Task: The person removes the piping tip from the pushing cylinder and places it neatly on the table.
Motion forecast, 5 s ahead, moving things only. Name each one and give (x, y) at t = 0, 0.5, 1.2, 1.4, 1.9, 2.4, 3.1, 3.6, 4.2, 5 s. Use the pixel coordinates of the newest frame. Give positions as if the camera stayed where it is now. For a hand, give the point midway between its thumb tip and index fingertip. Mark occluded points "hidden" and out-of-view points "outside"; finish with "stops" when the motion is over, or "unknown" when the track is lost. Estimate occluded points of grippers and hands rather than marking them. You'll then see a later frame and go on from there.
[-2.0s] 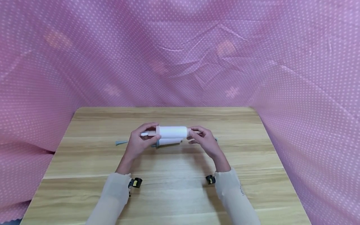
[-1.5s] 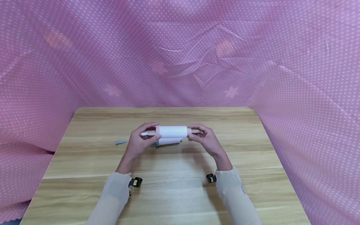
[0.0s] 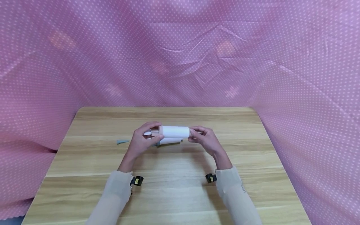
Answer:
left hand: (159, 130) (159, 129) (158, 129) (158, 129) (157, 129) (155, 128) (154, 128) (155, 128) (153, 124) (154, 125)

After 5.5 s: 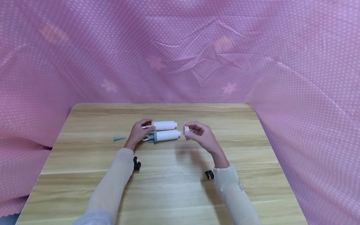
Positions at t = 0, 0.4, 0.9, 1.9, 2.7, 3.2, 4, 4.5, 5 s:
pink coupler ring: (186, 130) (182, 129) (178, 128) (173, 132) (169, 130) (171, 131) (173, 133) stops
pink piping tip: (192, 130) (189, 129) (184, 128) (179, 131) (177, 130) (177, 130) (169, 134) stops
left hand: (152, 123) (151, 120) (161, 122) (168, 134) (165, 132) (166, 132) (167, 133) stops
right hand: (183, 130) (180, 129) (175, 128) (172, 133) (180, 130) (179, 130) (175, 133) stops

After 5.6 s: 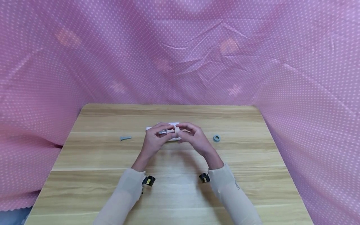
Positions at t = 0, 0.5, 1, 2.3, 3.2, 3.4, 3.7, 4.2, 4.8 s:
pink coupler ring: (177, 131) (176, 132) (180, 132) (202, 126) (208, 130) stops
pink piping tip: (171, 131) (170, 132) (166, 130) (129, 127) (126, 131) stops
left hand: (172, 130) (171, 131) (164, 126) (124, 123) (120, 128) (121, 130) stops
right hand: (175, 130) (172, 131) (177, 131) (199, 123) (203, 128) stops

